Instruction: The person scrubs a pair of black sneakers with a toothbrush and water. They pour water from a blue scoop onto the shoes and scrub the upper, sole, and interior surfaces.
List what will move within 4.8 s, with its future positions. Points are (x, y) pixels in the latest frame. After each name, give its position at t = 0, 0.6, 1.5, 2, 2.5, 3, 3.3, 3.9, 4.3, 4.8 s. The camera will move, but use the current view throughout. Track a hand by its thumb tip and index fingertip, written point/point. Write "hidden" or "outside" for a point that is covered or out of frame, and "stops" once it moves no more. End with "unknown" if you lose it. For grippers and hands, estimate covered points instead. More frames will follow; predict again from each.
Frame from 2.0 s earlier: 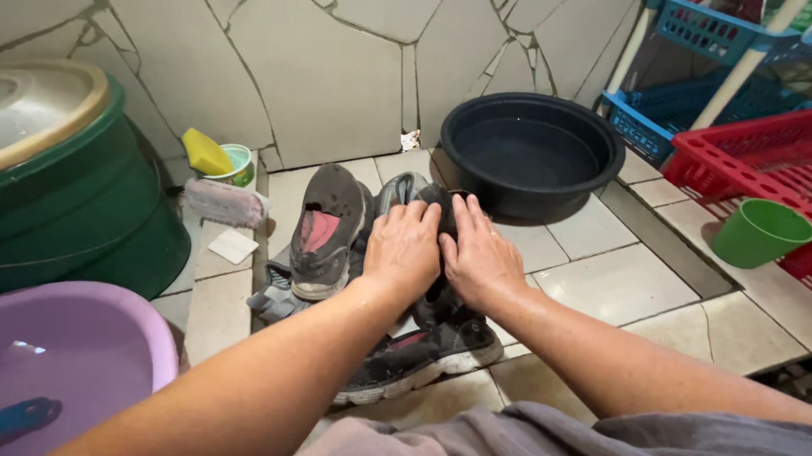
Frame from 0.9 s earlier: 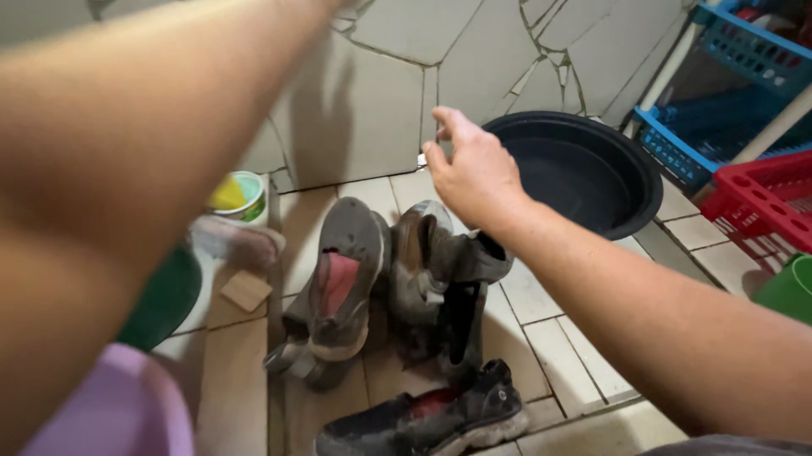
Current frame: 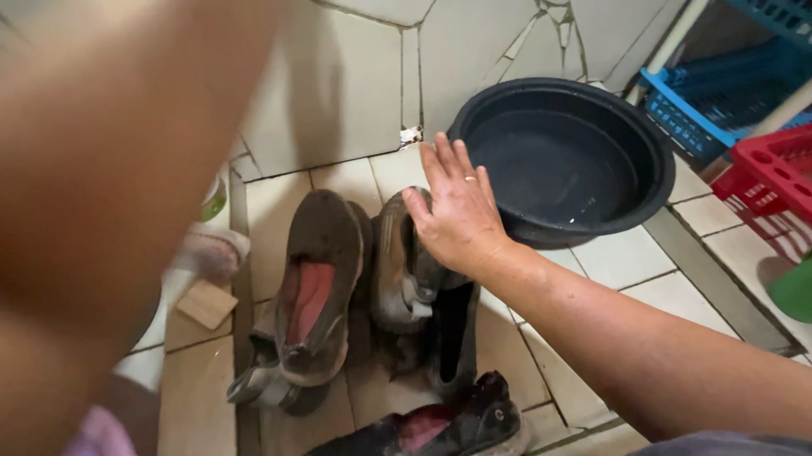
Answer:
white and green toothbrush: hidden (465, 210) (519, 344) (482, 375) (432, 369) (355, 357) (310, 398) outside outside outside
left hand: (399, 43)/(394, 43) (447, 280)/(440, 261) (534, 369)/(533, 346) (478, 383)/(478, 385) (432, 384)/(434, 376) (367, 361)/(372, 370) (333, 399)/(326, 399) outside outside outside
right hand: (407, 193)/(427, 145) (442, 274)/(456, 219) (517, 299)/(487, 309) (535, 269)/(524, 262) (535, 252)/(545, 215) (486, 330)/(503, 279) (412, 412)/(408, 373) (374, 414)/(348, 418) outside/(336, 442) outside

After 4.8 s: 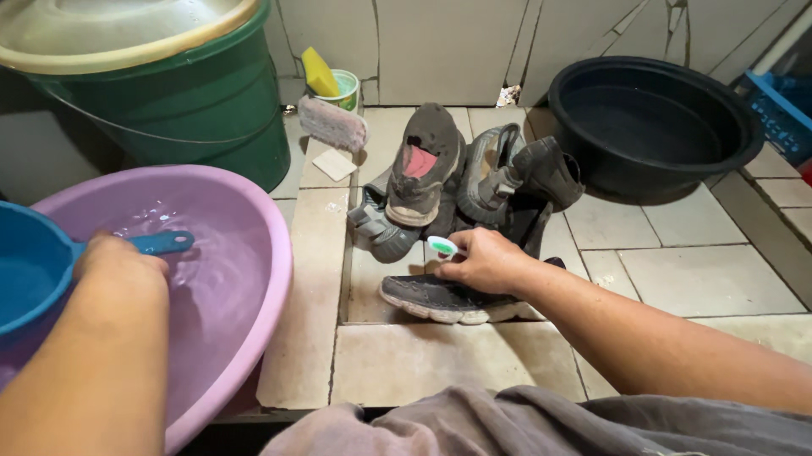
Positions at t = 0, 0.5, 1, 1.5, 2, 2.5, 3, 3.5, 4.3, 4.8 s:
white and green toothbrush: (482, 262) (481, 253) (476, 248) (477, 244) (478, 231) (489, 234) (499, 236) (514, 271) (558, 243) (509, 220)
blue water scoop: (25, 269) (58, 255) (146, 222) (174, 239) (163, 239) (223, 151) (313, 156) (308, 162) (295, 159) (281, 161)
black sneaker with white sole: (467, 296) (467, 296) (467, 296) (467, 296) (467, 296) (467, 296) (467, 296) (468, 291) (497, 266) (502, 276)
left hand: (132, 220)/(119, 228) (171, 259)/(137, 266) (233, 282)/(185, 281) (236, 301)/(235, 313) (199, 265)/(210, 268) (259, 181)/(260, 195) (340, 188)/(341, 201) (347, 196)/(351, 205) (305, 198)/(301, 207) (302, 137)/(299, 145)
right hand: (442, 274)/(450, 261) (444, 264)/(450, 254) (442, 257)/(440, 242) (447, 250)/(439, 239) (451, 236)/(446, 235) (460, 238)/(454, 231) (465, 238)/(464, 230) (454, 321)/(455, 278) (483, 253)/(504, 232) (460, 207)/(471, 221)

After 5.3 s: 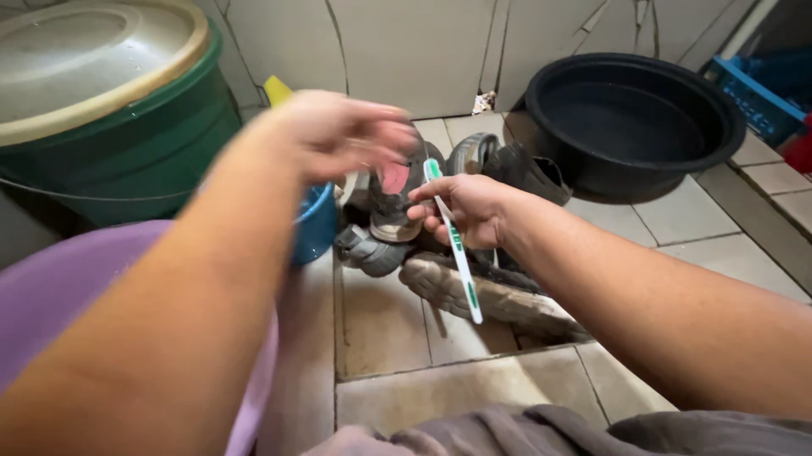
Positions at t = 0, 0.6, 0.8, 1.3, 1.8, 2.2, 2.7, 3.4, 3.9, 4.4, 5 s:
white and green toothbrush: (454, 241) (454, 215) (446, 198) (443, 199) (467, 206) (472, 209) (479, 208) (480, 200) (487, 201) (492, 210) (498, 211)
left hand: (382, 115)/(391, 125) (381, 163)/(372, 151) (341, 164)/(329, 137) (354, 156)/(342, 137) (355, 158)/(342, 165) (357, 161)/(338, 160) (363, 147)/(345, 155) (354, 150)/(345, 156) (348, 151)/(338, 156) (349, 150)/(338, 153) (347, 147)/(335, 147)
right hand: (421, 191)/(417, 200) (427, 169)/(421, 171) (416, 164)/(407, 163) (410, 166)/(399, 169) (436, 175)/(424, 176) (441, 179)/(429, 180) (448, 179)/(437, 179) (450, 174)/(437, 174) (457, 174)/(445, 173) (461, 183)/(451, 180) (469, 182)/(458, 180)

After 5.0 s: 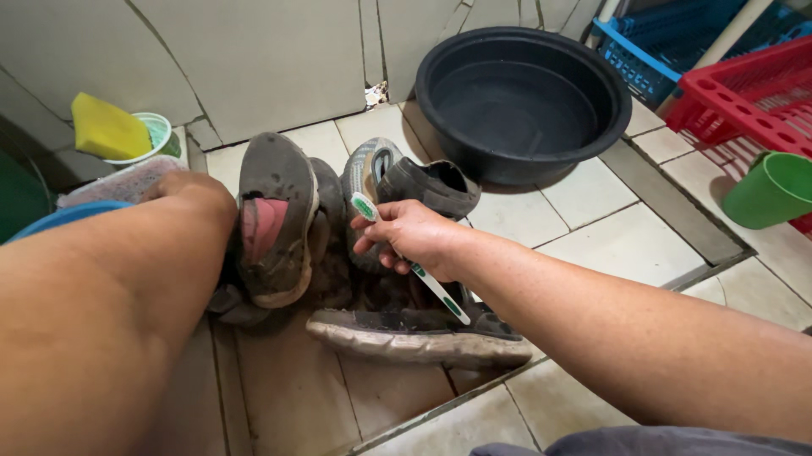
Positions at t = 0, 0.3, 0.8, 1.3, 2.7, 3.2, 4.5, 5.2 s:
white and green toothbrush: (411, 260) (404, 260) (401, 269) (479, 318) (364, 380) (254, 416) outside outside
black sneaker with white sole: (421, 336) (421, 336) (421, 336) (437, 301) (435, 339) (445, 337) (399, 309) (397, 288)
white soap bar: hidden hidden (256, 177) (320, 356) outside stops
left hand: (209, 197)/(193, 198) (214, 197)/(196, 196) (248, 170)/(251, 180) (288, 315)/(295, 310) (386, 342)/(387, 345) (275, 368)/(250, 377) (106, 246)/(123, 261) (308, 213)/(313, 239)
right hand: (369, 233)/(356, 228) (363, 234)/(352, 229) (343, 280)/(353, 269) (408, 340)/(414, 299) (382, 277)/(370, 292) (409, 350)/(442, 328) (388, 313)/(400, 309) (397, 246)/(368, 275)

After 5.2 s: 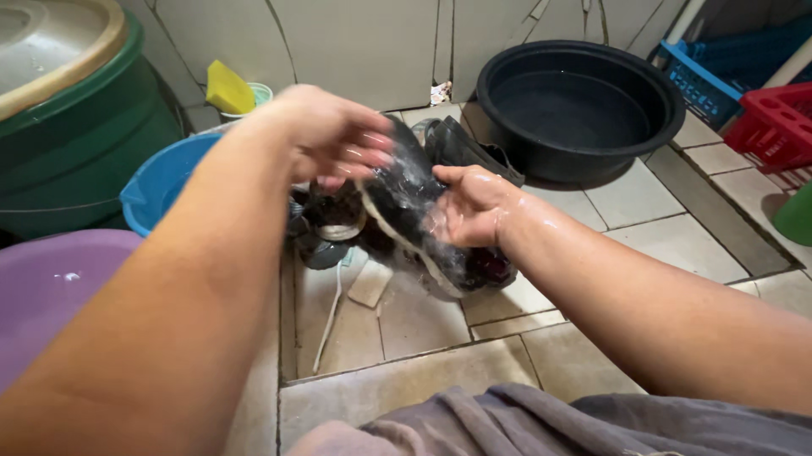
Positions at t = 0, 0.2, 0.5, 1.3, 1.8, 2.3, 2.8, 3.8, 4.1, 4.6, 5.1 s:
white and green toothbrush: (332, 310) (332, 310) (332, 310) (331, 297) (316, 287) (365, 190) (359, 190) (360, 190) (413, 225) (405, 221) (398, 226)
black sneaker with white sole: (429, 215) (439, 208) (426, 225) (420, 227) (450, 191) (453, 216) (453, 217) (452, 216) (449, 213) (450, 218) (447, 223)
left hand: (373, 121)/(373, 142) (232, 144)/(243, 147) (243, 112)/(258, 117) (330, 305)/(320, 299) (338, 276)/(322, 280) (379, 179)/(367, 188) (368, 180)/(357, 196) (368, 179)/(360, 197) (413, 213)/(403, 228) (408, 213)/(395, 229) (401, 216)/(392, 227)
right hand: (433, 169)/(408, 187) (447, 181)/(429, 192) (433, 184)/(427, 195) (433, 292)/(429, 245) (457, 187)/(438, 163) (448, 200)/(436, 200) (447, 200)/(439, 200) (450, 198)/(441, 203) (451, 201)/(440, 205) (449, 211)/(440, 214) (449, 223)/(439, 223)

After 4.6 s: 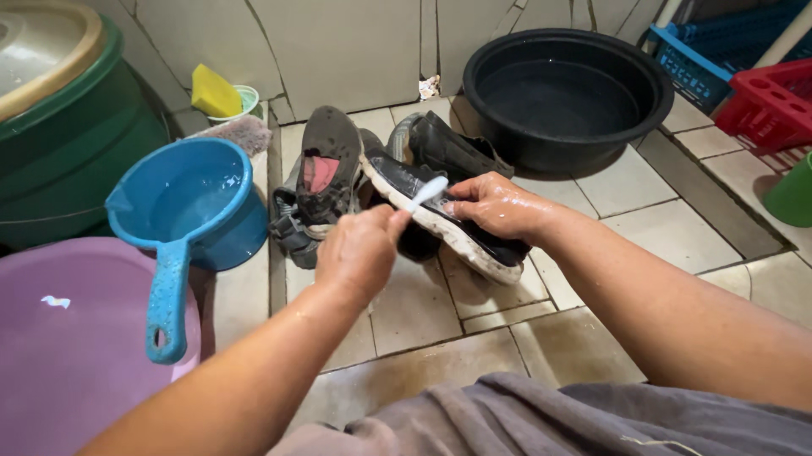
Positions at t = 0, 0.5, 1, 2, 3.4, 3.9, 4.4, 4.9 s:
white and green toothbrush: (395, 220) (389, 225) (390, 242) (360, 260) (406, 232) (407, 224) (407, 207) (412, 203)
black sneaker with white sole: (444, 215) (441, 220) (436, 229) (420, 262) (459, 220) (458, 229) (444, 206) (431, 207)
left hand: (401, 211)/(389, 228) (394, 215)/(386, 225) (395, 237)/(385, 255) (366, 251)/(361, 275) (418, 227)/(403, 246) (418, 218)/(410, 235) (411, 200)/(401, 212) (410, 200)/(403, 217)
right hand: (443, 209)/(435, 212) (444, 221)/(434, 220) (445, 239)/(434, 232) (421, 247)/(415, 254) (515, 130)/(426, 160) (499, 135)/(417, 170) (485, 116)/(397, 172) (445, 122)/(382, 176)

